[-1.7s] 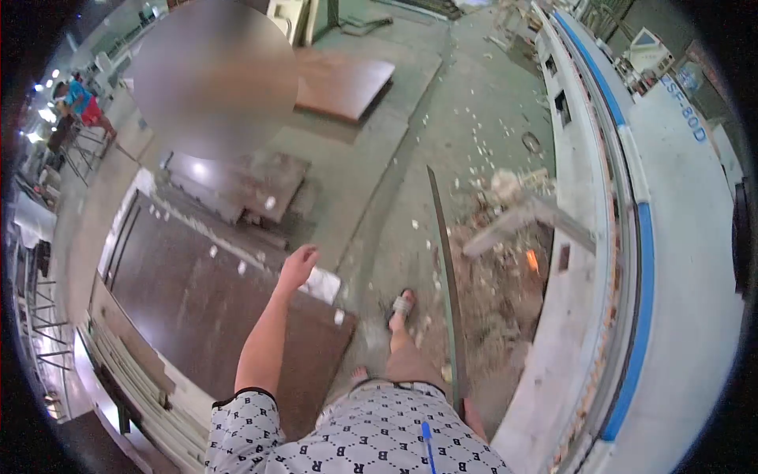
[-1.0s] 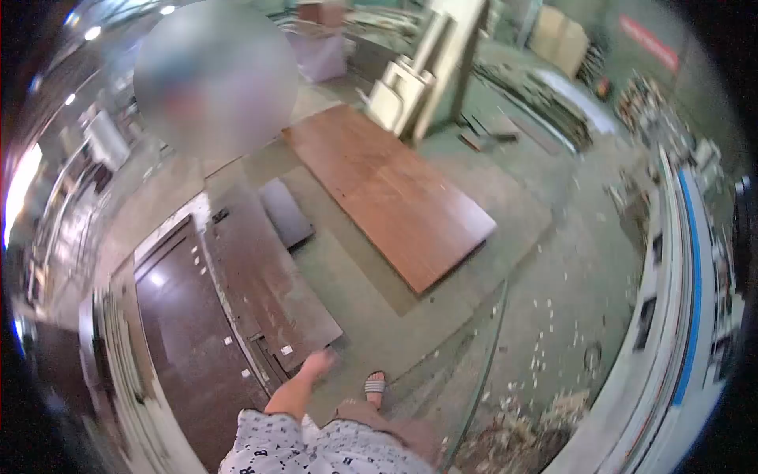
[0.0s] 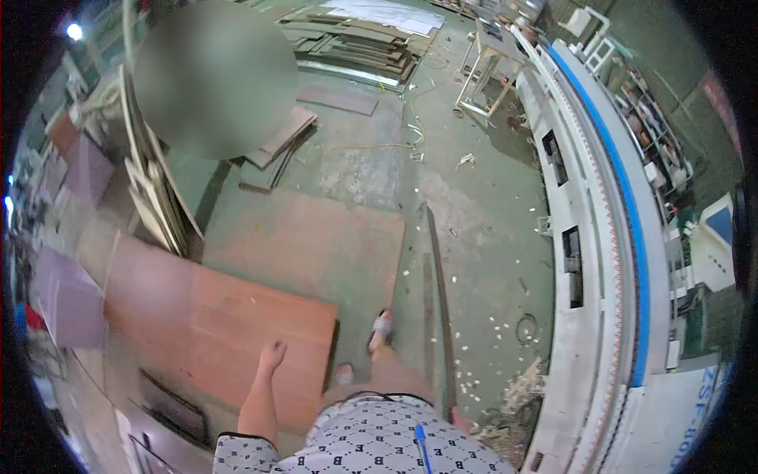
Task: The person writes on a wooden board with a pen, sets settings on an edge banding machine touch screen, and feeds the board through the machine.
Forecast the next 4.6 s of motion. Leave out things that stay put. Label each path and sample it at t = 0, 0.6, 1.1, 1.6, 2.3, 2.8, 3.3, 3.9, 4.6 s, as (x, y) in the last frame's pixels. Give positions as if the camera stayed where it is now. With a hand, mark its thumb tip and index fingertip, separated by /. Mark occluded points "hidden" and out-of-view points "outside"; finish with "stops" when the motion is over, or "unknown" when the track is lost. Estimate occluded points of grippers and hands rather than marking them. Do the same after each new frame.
long narrow brown wooden board: (447, 326) (467, 168) (471, 84) (484, 20) outside (479, 9) outside (498, 7) (511, 17)
left hand: (285, 344)/(281, 344) (331, 199)/(328, 209) (387, 32)/(386, 35) (383, 46)/(379, 49) (419, 22)/(418, 24) (462, 1)/(468, 4) outside outside/(496, 1) (504, 11)/(504, 15)
right hand: (455, 409)/(446, 415) (483, 209)/(478, 227) (484, 102)/(483, 113) (485, 33)/(486, 36) outside outside outside/(504, 0) (507, 19)/(508, 22) (521, 21)/(521, 23)

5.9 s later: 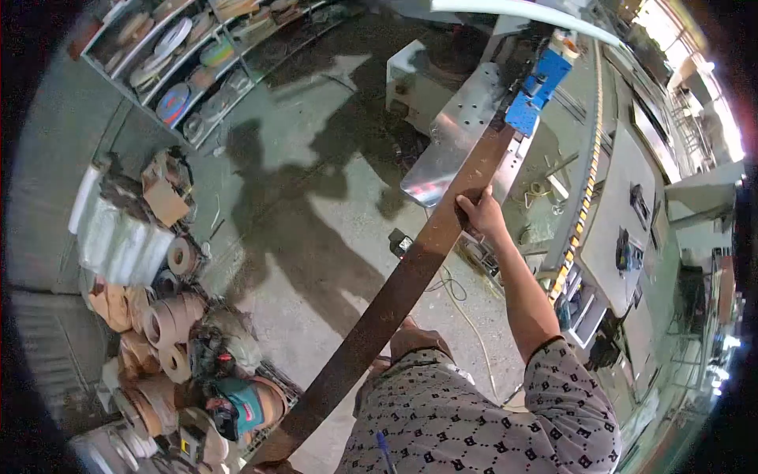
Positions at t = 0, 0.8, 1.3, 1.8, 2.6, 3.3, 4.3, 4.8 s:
long narrow brown wooden board: (391, 306) (412, 281) (407, 283) (431, 254) (442, 231) (450, 222) (460, 205) (475, 185)
left hand: (247, 430)/(248, 425) (267, 444)/(267, 433) (315, 421)/(330, 416) (453, 207)/(437, 179) (464, 177)/(446, 139) stops
right hand: (461, 196)/(484, 187) (480, 156)/(489, 154) (492, 146)/(504, 147) (489, 169)/(507, 165) (491, 166)/(507, 160) (491, 174)/(500, 166) (489, 177)/(498, 169) (489, 180)/(499, 173)

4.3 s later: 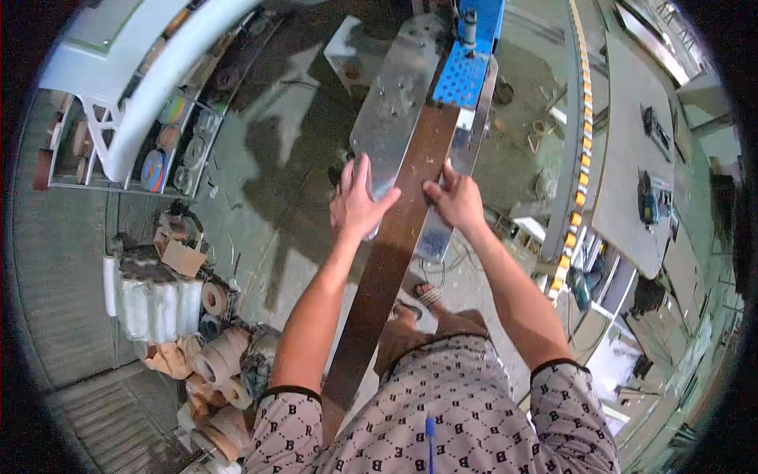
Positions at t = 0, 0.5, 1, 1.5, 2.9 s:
long narrow brown wooden board: (399, 231) (414, 198) (418, 185) (426, 162) (443, 131)
right hand: (427, 185)/(443, 164) (429, 188)/(447, 167) (429, 187)/(444, 166) (429, 187)/(442, 179) (438, 190)/(453, 173)

